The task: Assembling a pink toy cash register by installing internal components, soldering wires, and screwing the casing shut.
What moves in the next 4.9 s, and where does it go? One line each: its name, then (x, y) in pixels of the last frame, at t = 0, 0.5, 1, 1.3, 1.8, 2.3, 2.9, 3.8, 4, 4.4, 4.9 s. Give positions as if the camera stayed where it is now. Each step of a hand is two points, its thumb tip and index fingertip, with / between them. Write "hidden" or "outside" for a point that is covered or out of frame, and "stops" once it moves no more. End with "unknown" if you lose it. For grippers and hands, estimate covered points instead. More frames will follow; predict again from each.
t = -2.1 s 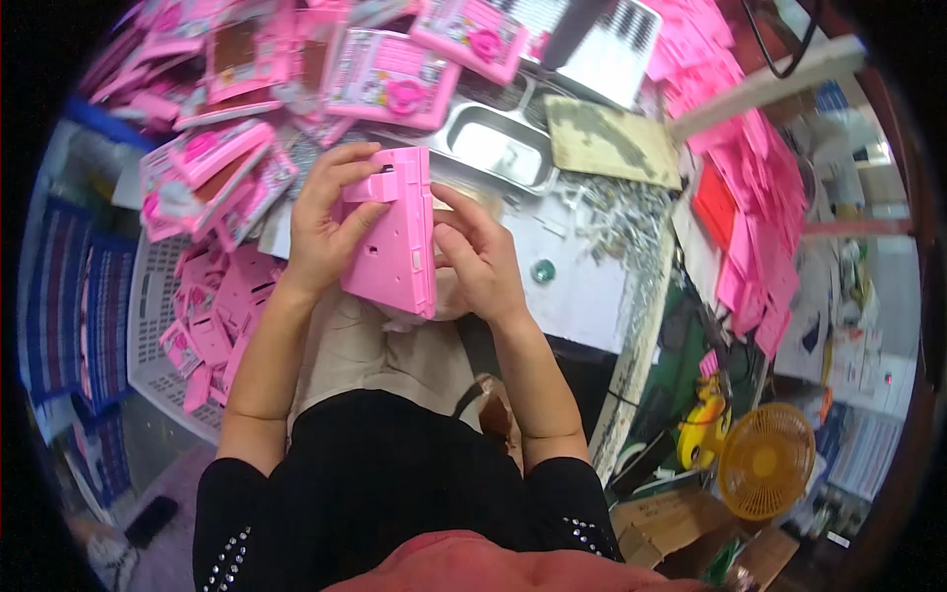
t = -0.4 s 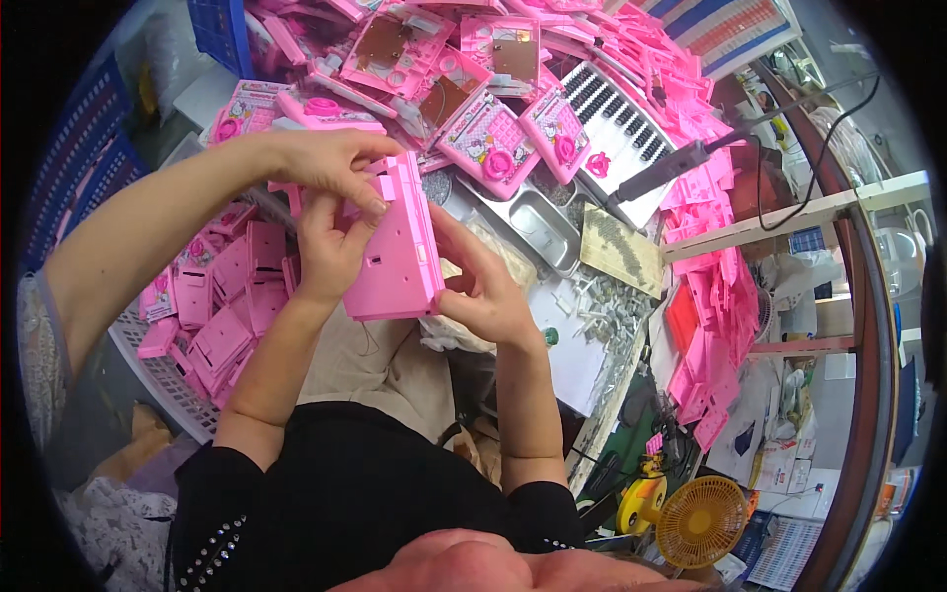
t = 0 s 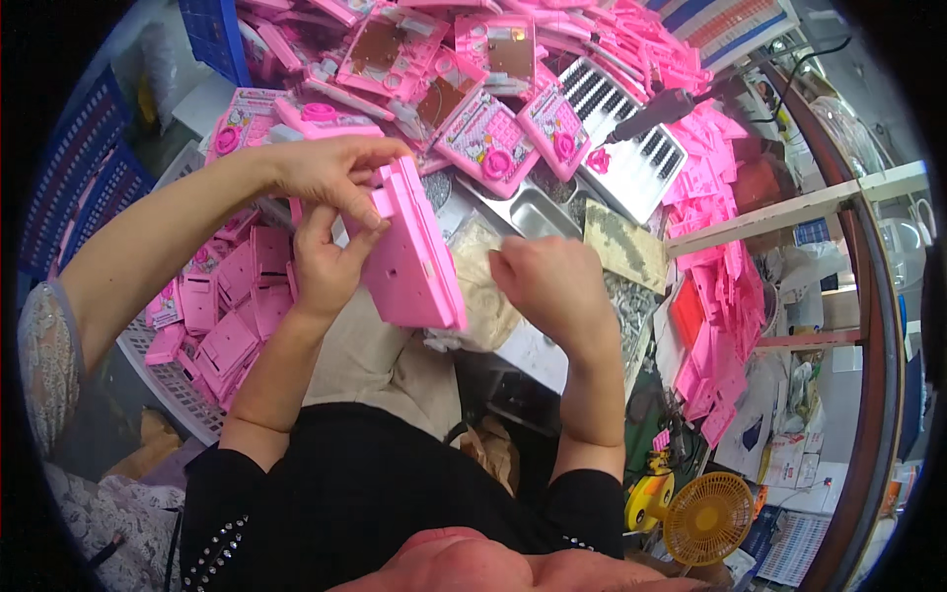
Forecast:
closed pink toy casing: (411, 252) (421, 262) (474, 282) (479, 291) stops
grey electric screwdriver: (651, 115) (632, 129) (654, 230) (671, 247) (647, 263) (639, 270) (634, 269) (641, 263) (624, 260) (652, 274) (621, 301)
left hand: (374, 223)/(360, 195) (364, 213)/(357, 175) (483, 258)/(496, 231) (514, 271)/(523, 255) (512, 276)/(522, 256) (490, 319)/(519, 276) stops
right hand: (504, 251)/(513, 262) (611, 125)/(638, 115) (605, 219)/(611, 209) (622, 239)/(626, 231) (589, 255)/(596, 249) (580, 257)/(584, 253) (575, 257)/(577, 253) (576, 260)/(581, 258) (562, 258)/(570, 255) (586, 279)/(588, 268) (537, 303)/(548, 299)

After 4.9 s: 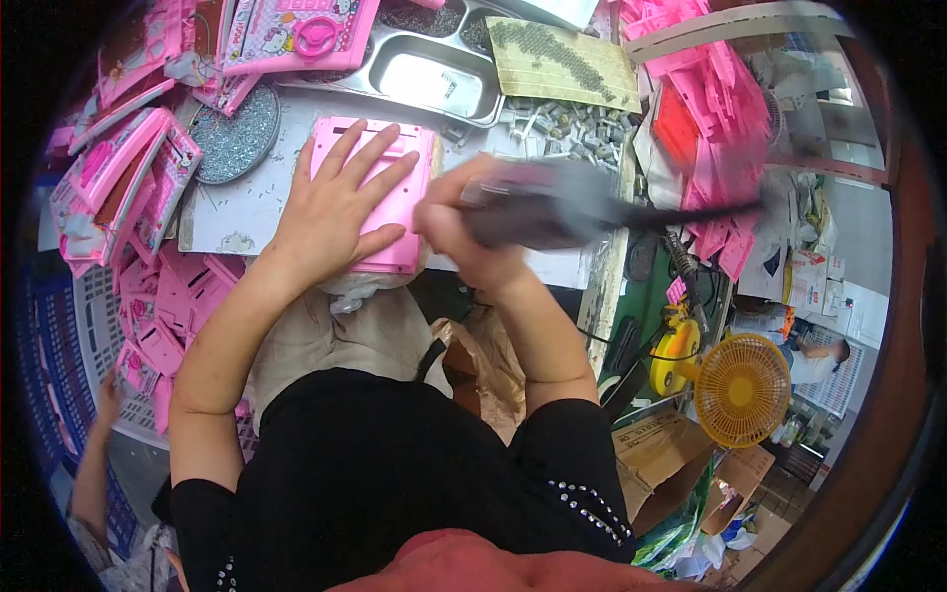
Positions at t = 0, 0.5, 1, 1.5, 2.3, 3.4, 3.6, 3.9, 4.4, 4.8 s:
closed pink toy casing: (373, 198) (365, 214) (221, 262) (155, 370) (142, 402) (116, 434) (116, 457) (97, 514) hidden hidden
grey electric screwdriver: (540, 207) (643, 96) outside hidden hidden hidden hidden hidden hidden hidden
left hand: (393, 226)/(413, 155) (400, 160)/(404, 130) (273, 170)/(257, 126) (196, 233)/(166, 192) (164, 293)/(137, 255) (123, 309)/(90, 275) (117, 335)/(85, 304) (89, 391)/(58, 369) (172, 358)/(154, 352) outside
right hand: (420, 212)/(440, 194) (509, 99)/(530, 69) (509, 33)/outside (313, 287)/(298, 168) (231, 268)/(218, 249) (162, 255)/(191, 273) (153, 279)/(178, 293) (139, 337)/(150, 331) (317, 342)/(290, 308) (316, 345)/(290, 318)

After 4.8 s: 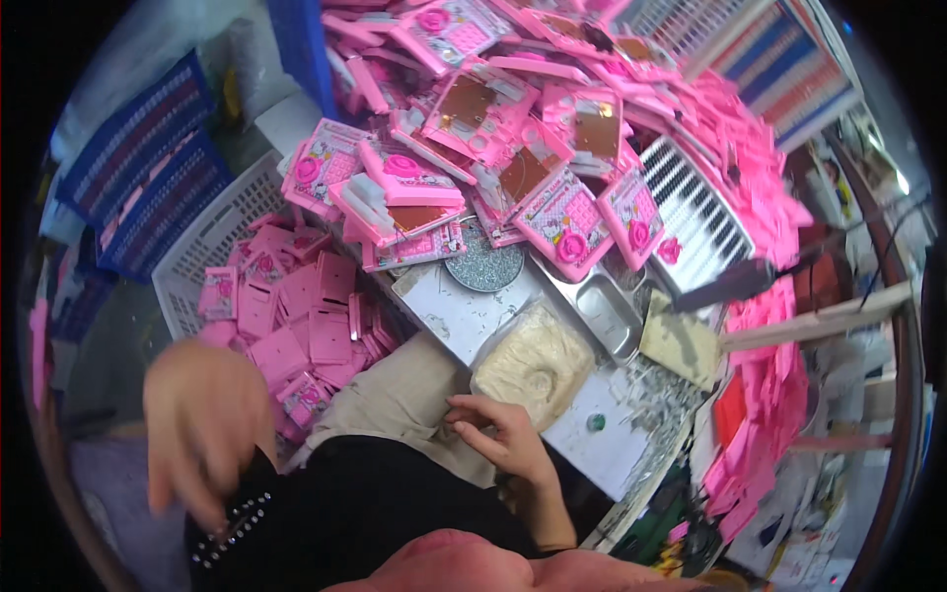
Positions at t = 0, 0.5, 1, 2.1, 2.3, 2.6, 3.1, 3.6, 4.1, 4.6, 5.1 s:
pink toy panel with circuit board: (630, 216) (630, 216) (619, 196) (622, 240) (542, 325) (531, 360) (529, 350) (531, 359) stops
left hand: (178, 515)/(211, 521) (158, 564)/outside (147, 520)/(184, 561) (462, 234)/(513, 242) (462, 295)/(485, 275) (442, 392)/(460, 368) (477, 385)/(483, 377) (480, 399)/(491, 389) (477, 402)/(486, 394) (429, 432)/(428, 422) (457, 392)/(466, 384)
right hand: (447, 425)/(440, 397) (485, 281)/(481, 257) (577, 187)/(604, 180) (701, 271)/(708, 231) (614, 358)/(627, 305) (552, 375)/(535, 365) (550, 370)/(555, 380) (528, 422)/(561, 392) (496, 413)/(509, 384) (463, 396)/(478, 387) (651, 375)/(653, 372)

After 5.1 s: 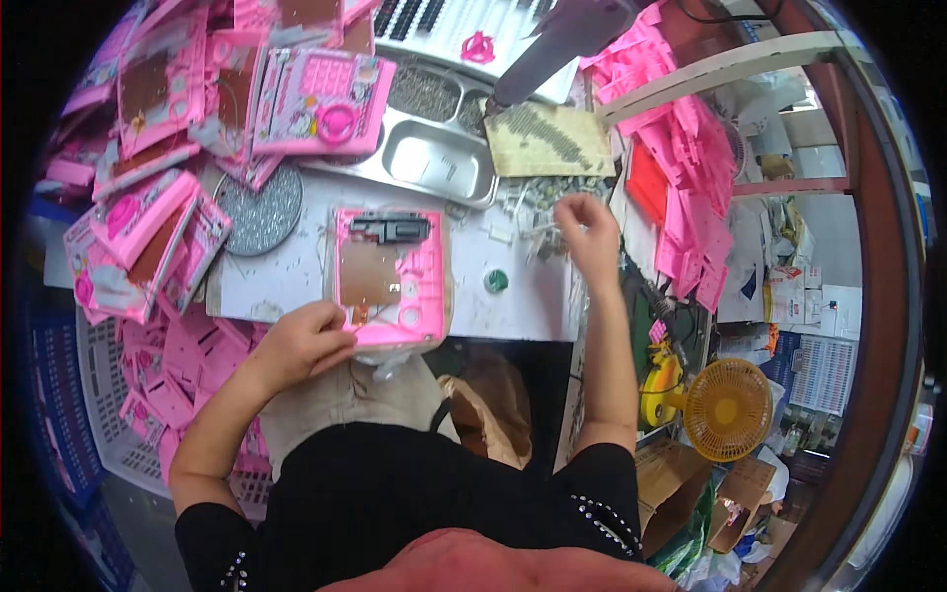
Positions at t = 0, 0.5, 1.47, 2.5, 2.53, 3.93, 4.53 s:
white plastic latch: (499, 234) (499, 234) (499, 234) (507, 269) (499, 277) (498, 324) (423, 295)
left hand: (348, 351)/(349, 339) (351, 363)/(349, 352) (344, 352)/(345, 339) (437, 184)/(443, 172) (431, 213)/(440, 198) (421, 288)/(413, 280) (381, 279)/(380, 273)
right hand: (553, 209)/(555, 204) (569, 10)/(562, 5) (414, 327)/(417, 312) (506, 281)/(515, 258) (497, 290)/(505, 266) (493, 339)/(496, 308) (439, 306)/(437, 286)

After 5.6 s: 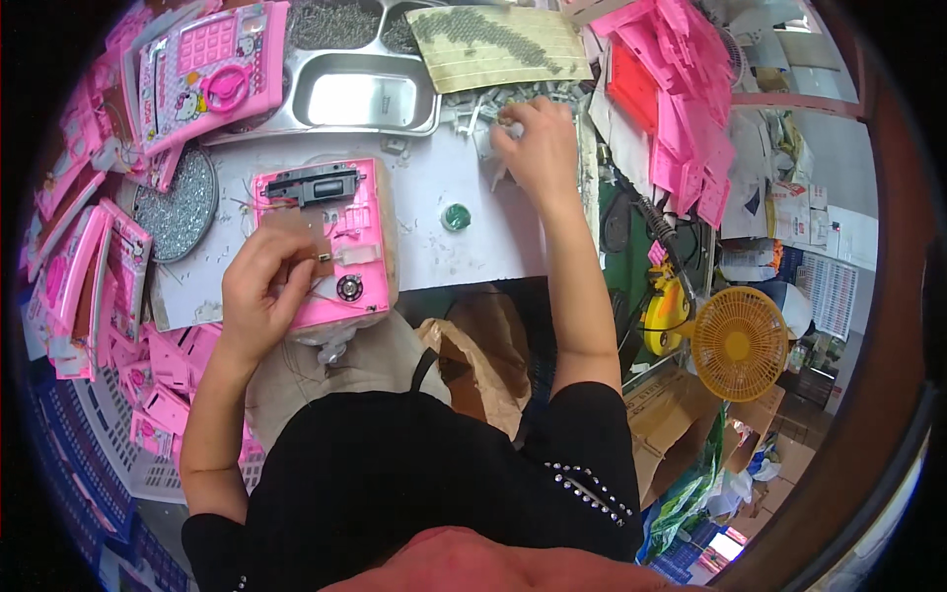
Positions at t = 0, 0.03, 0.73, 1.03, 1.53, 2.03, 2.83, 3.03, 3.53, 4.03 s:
grey plastic latch: hidden hidden (458, 258) (520, 226) (501, 220) (491, 218) (457, 254) (379, 296) (373, 302) (360, 315)
left hand: (308, 261)/(306, 240) (307, 261)/(306, 241) (430, 266)/(434, 255) (470, 130)/(474, 118) (465, 48)/(467, 47) (469, 67)/(469, 55) (340, 319)/(341, 307) (349, 319)/(346, 296) (353, 323)/(346, 299) (345, 321)/(335, 312)
right hand: (503, 136)/(507, 124) (500, 128)/(505, 117) (457, 266)/(448, 230) (506, 240)/(510, 202) (489, 236)/(493, 202) (480, 234)/(481, 202) (438, 271)/(439, 223) (382, 318)/(368, 264) (373, 326)/(364, 271) (369, 326)/(363, 303)

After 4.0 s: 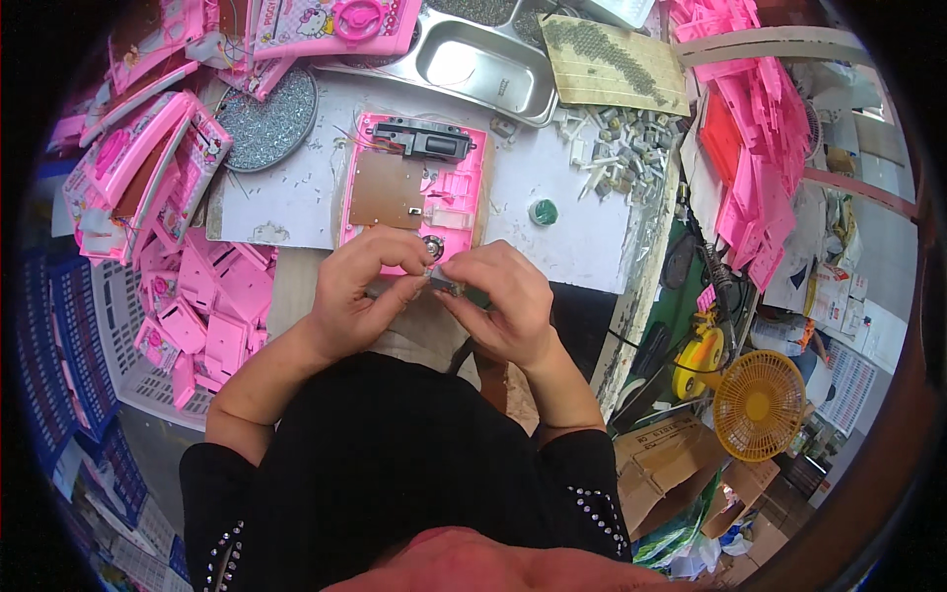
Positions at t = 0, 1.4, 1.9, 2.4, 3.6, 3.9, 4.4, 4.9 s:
grey plastic latch: (441, 277) (489, 191) (459, 185) (458, 185) hidden hidden hidden hidden
left hand: (419, 279)/(414, 267) (416, 214)/(416, 202) (403, 226)/(402, 210) (360, 175)/(358, 162) (407, 178)/(410, 157) (392, 162)/(389, 148) (359, 174)/(359, 164) (366, 167)/(366, 154)
right hand: (442, 291)/(449, 265) (491, 206)/(500, 178) (465, 199)/(466, 173) (474, 189)/(480, 169) (448, 182)/(452, 169) (455, 177)/(460, 167) (434, 194)/(436, 179) (436, 173)/(441, 162)

